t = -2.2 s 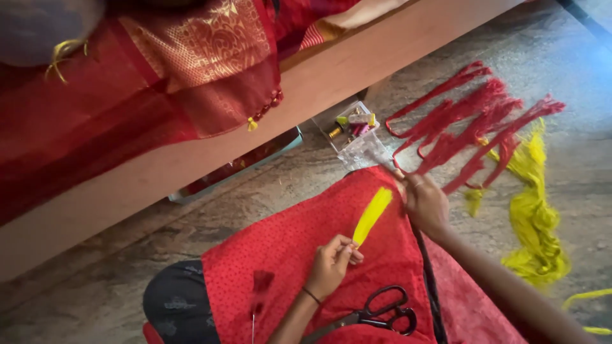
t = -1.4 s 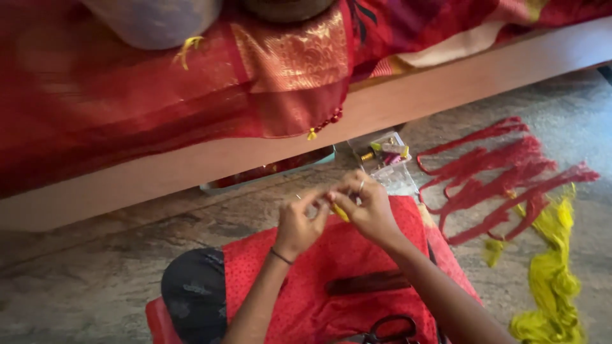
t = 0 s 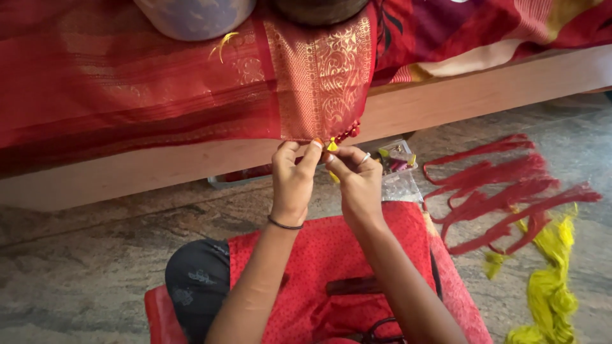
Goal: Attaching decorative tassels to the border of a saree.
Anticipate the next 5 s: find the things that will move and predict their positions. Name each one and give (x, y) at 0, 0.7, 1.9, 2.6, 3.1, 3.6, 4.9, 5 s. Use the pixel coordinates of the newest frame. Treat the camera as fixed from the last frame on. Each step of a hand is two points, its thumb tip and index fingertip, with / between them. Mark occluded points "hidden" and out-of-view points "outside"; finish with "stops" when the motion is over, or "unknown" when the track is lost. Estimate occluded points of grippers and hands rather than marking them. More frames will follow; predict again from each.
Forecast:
yellow tassel thread bundle: (333, 175) (324, 173) (326, 178) (332, 168) (338, 165) (344, 108) (328, 172) (328, 161)
red saree with gold border: (206, 91) (210, 96) (204, 90) (190, 85) (194, 85) (196, 90) (200, 98) (200, 99)
left hand: (316, 142)/(321, 142) (318, 145)/(323, 145) (317, 125)/(331, 138) (332, 127)/(344, 122) (330, 128)/(341, 128) (322, 131)/(344, 126) (325, 154)/(312, 156) (325, 155)/(312, 158)
right hand: (328, 158)/(327, 152) (332, 154)/(350, 126) (335, 137)/(325, 139) (346, 103)/(342, 98) (343, 96)/(342, 94) (379, 13)/(380, 11) (328, 230)/(326, 229) (333, 202)/(332, 210)

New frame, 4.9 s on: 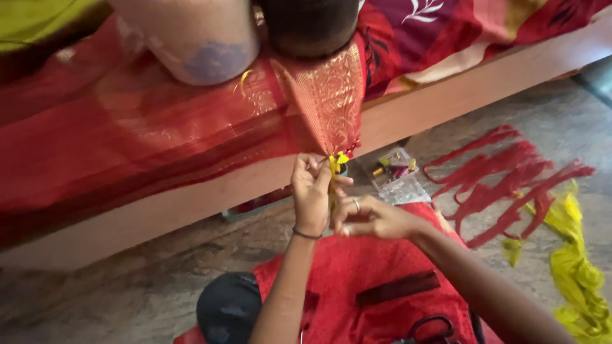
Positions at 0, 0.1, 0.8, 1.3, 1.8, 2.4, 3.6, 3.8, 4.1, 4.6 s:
yellow tassel thread bundle: (334, 180) (332, 169) (335, 161) (327, 154) (330, 159) (333, 165) (329, 163) (332, 165) (334, 166) (333, 178)
dark brown comb: (398, 289) (398, 289) (398, 289) (398, 289) (398, 289) (392, 226) (385, 165) (398, 185) (403, 169) (389, 224)
red saree with gold border: (201, 129) (200, 130) (201, 126) (199, 123) (203, 117) (206, 119) (199, 126) stops
left hand: (328, 164)/(317, 167) (328, 164)/(316, 169) (324, 162)/(315, 161) (329, 161)/(328, 158) (326, 147)/(336, 148) (323, 141)/(331, 145) (322, 142)/(328, 145) (322, 144)/(328, 147) (331, 146)/(335, 152) (328, 149)/(338, 153)
right hand: (342, 232)/(340, 232) (342, 206)/(342, 213) (332, 156)/(328, 160) (330, 157)/(325, 155) (330, 161)/(328, 158) (381, 228)/(375, 223) (386, 177)/(379, 167) (377, 181)/(373, 175) (374, 154)/(356, 150) (375, 228)/(369, 224)

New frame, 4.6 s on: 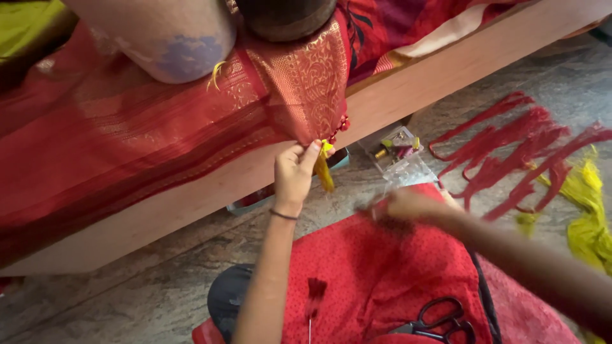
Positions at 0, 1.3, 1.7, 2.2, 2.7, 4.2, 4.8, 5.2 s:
yellow tassel thread bundle: (324, 173) (326, 177) (327, 161) (324, 154) hidden (318, 169) (316, 171) (316, 160)
dark brown comb: (384, 218) (373, 285) stops
red saree with gold border: (187, 129) (180, 126) (190, 127) (179, 130) (175, 123) (206, 118) (189, 116) (192, 114)
left hand: (317, 144)/(328, 147) (320, 149)/(323, 150) (324, 161)/(312, 146) (322, 153)/(329, 156) (322, 161)/(316, 155) (312, 152)/(311, 151) stops
right hand: (374, 221)/(368, 218) (330, 161)/(319, 150) (326, 152)/(320, 154) (326, 166)/(320, 166) (272, 110)/(269, 101) (426, 295)/(417, 293) (509, 276)/(485, 266) unknown

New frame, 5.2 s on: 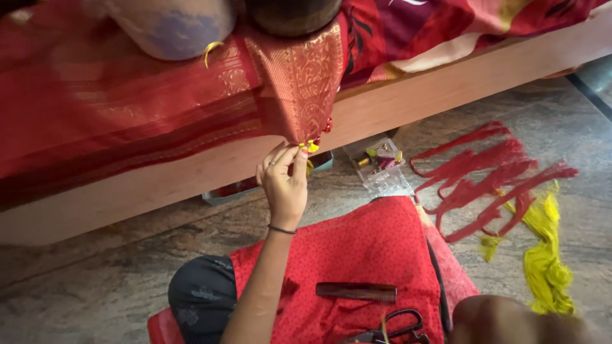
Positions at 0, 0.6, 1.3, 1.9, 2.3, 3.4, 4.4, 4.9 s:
yellow tassel thread bundle: (308, 164) (304, 170) (299, 163) (295, 158) (298, 156) (298, 180) (296, 155) (301, 167)
red saree with gold border: (182, 103) (174, 109) (173, 111) (173, 110) (179, 109) (171, 111) (176, 108) (179, 107)

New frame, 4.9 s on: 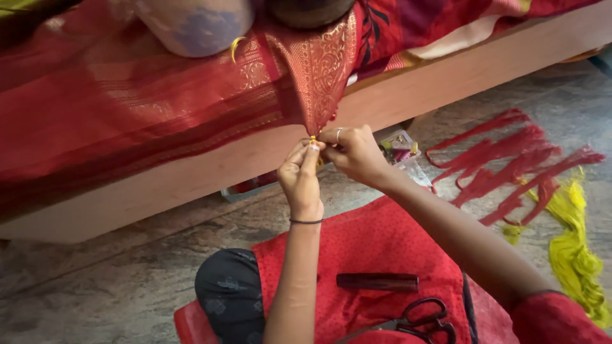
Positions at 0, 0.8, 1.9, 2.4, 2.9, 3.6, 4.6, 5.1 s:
yellow tassel thread bundle: (318, 156) (322, 154) (323, 152) (329, 152) (326, 155) (332, 153) (326, 154) (336, 141)
red saree with gold border: (198, 97) (193, 99) (197, 96) (200, 94) (202, 96) (203, 94) (207, 93) (210, 91)
left hand: (314, 146)/(324, 147) (318, 142)/(323, 148) (310, 130)/(310, 127) (317, 135)/(312, 132) (316, 137)/(318, 138) (325, 137)/(325, 131) (315, 129)/(314, 128) (321, 126)/(317, 126)
right hand: (323, 146)/(318, 140) (334, 126)/(336, 132) (333, 131)/(330, 132) (332, 134)/(330, 123) (333, 138)/(335, 136) (339, 133)/(342, 130) (328, 140)/(327, 129) (345, 127)/(346, 125)

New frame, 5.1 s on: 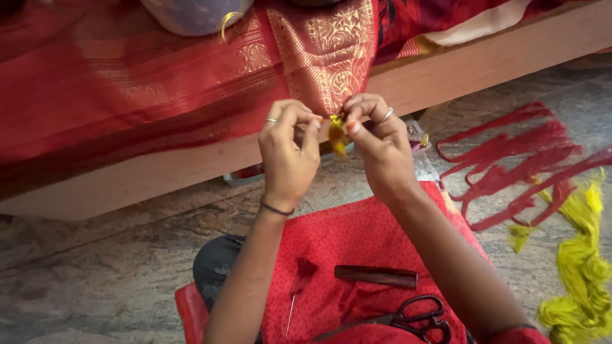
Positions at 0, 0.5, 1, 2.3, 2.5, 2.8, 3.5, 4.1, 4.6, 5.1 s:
yellow tassel thread bundle: (338, 138) (330, 148) (327, 153) (338, 146) (335, 152) (331, 126) (330, 120) (344, 149) (334, 158) (332, 158)
black-handled scissors: (397, 319) (397, 319) (397, 319) (417, 200) (411, 200) (402, 193) (403, 192) (449, 163) (448, 151) (440, 144)
red saree with gold border: (204, 82) (198, 90) (198, 90) (216, 88) (218, 89) (215, 91) (210, 87) (210, 94) stops
left hand: (323, 121)/(319, 122) (313, 112)/(338, 123) (315, 120)/(322, 136) (308, 127)/(312, 130) (310, 128)/(313, 132) (311, 130)/(314, 135) (306, 122)/(308, 126) (328, 120)/(340, 124) (331, 135)/(342, 135) (328, 138)/(341, 138)
right hand: (347, 124)/(349, 121) (346, 106)/(341, 98) (336, 122)/(338, 119) (443, 241)/(442, 243) (437, 234)/(438, 241) (422, 224)/(428, 233) (425, 229)/(433, 234) (464, 205)/(475, 196) (467, 188)/(471, 165) (457, 184)/(485, 165)

